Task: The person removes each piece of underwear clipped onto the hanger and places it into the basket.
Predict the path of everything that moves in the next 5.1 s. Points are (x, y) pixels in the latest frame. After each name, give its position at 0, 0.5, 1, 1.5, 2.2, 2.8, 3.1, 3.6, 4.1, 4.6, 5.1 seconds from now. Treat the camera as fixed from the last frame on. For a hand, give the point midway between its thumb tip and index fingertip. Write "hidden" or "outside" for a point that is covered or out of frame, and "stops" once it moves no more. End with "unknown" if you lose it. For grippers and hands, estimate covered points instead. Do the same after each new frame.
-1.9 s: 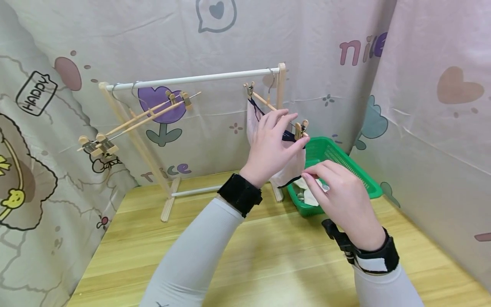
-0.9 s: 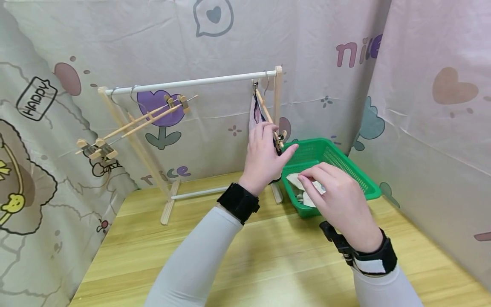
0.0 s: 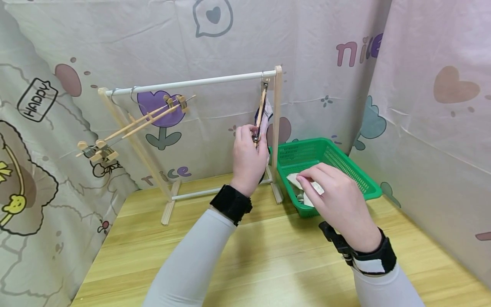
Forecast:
wooden clip hanger: (262, 109) (260, 111) (258, 113) (256, 111) (249, 101) (244, 104) (243, 106) (241, 113) (238, 119) (231, 129) (226, 134)
pink underwear with navy trim: (265, 124) (264, 141) (261, 144) (258, 144) (253, 137) (251, 138) (250, 139) (250, 143) (248, 148) (242, 156) (238, 163)
left hand: (263, 130) (253, 132) (249, 132) (241, 129) (229, 130) (222, 139) (221, 142) (221, 149) (218, 156) (212, 166) (206, 175)
right hand: (305, 181) (303, 181) (302, 181) (301, 181) (301, 182) (299, 183) (298, 183) stops

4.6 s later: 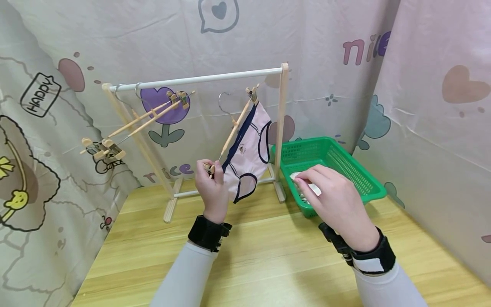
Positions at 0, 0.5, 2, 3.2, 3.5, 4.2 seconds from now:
wooden clip hanger: (236, 127) (231, 133) (224, 140) (218, 139) (227, 141) (242, 156)
pink underwear with navy trim: (248, 155) (243, 162) (237, 168) (232, 171) (237, 175) (247, 190)
left hand: (217, 165) (211, 174) (199, 182) (183, 185) (185, 185) (191, 188)

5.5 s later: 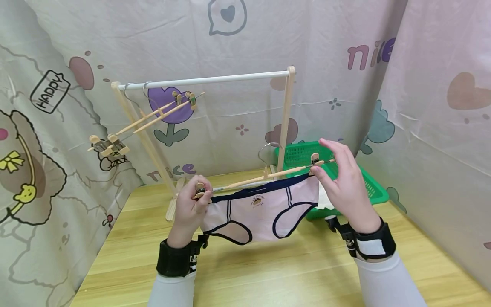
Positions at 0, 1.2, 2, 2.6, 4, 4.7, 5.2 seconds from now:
wooden clip hanger: (267, 177) (268, 181) (267, 185) (268, 186) (259, 192) (253, 198) (252, 198)
pink underwear with navy trim: (261, 212) (267, 217) (272, 219) (275, 219) (281, 224) (279, 229) (278, 229)
left hand: (213, 192) (216, 197) (220, 202) (224, 203) (255, 198) (262, 202) (262, 202)
right hand: (321, 152) (319, 167) (319, 169) (317, 170) (300, 181) (289, 188) (289, 187)

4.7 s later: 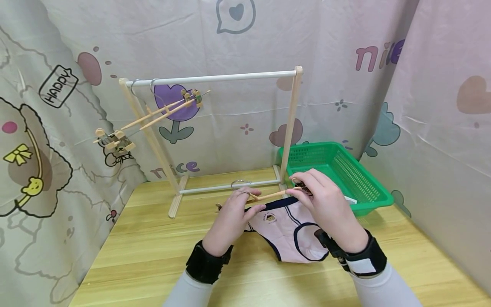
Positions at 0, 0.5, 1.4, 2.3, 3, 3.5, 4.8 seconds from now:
pink underwear with navy trim: (283, 229) (282, 229) (279, 226) (276, 226) (271, 236) (267, 241) (267, 241)
right hand: (294, 188) (294, 188) (292, 186) (293, 188) (291, 186) (293, 186) (269, 210)

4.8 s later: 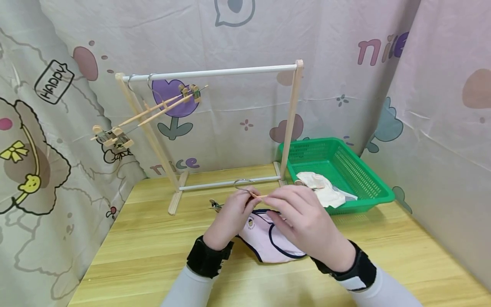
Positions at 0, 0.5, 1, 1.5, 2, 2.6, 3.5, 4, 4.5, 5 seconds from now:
wooden clip hanger: (257, 197) (259, 199) (260, 200) (260, 201) (264, 200) (273, 185) (274, 183) (273, 187) (272, 189) (272, 191)
pink underwear with navy trim: (266, 239) (266, 239) (266, 239) (266, 239) (262, 238) (243, 224) (237, 222) stops
left hand: (265, 201) (263, 204) (265, 203) (266, 203) (245, 190) (218, 177) (220, 178) (224, 178) stops
right hand: (269, 209) (258, 211) (263, 207) (266, 206) (267, 204) (276, 190) (277, 188) (277, 191) (275, 194) (274, 195)

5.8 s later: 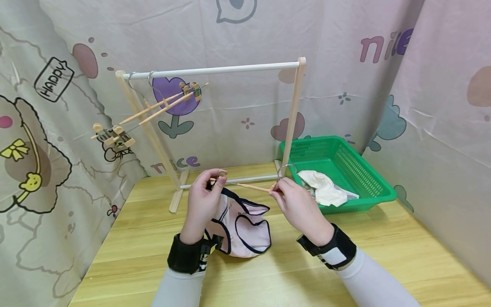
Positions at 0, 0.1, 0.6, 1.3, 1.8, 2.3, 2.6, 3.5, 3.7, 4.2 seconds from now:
wooden clip hanger: (273, 190) (273, 190) (273, 190) (276, 187) (277, 183) (278, 181) (278, 181) (258, 165) (252, 161) (240, 153)
left hand: (228, 176) (228, 176) (231, 178) (231, 178) (230, 179) (232, 180) (230, 179) (205, 170) (199, 169) (185, 167)
right hand: (275, 195) (275, 195) (276, 194) (279, 191) (280, 186) (282, 185) (280, 184) (274, 192) (263, 202) (239, 226)

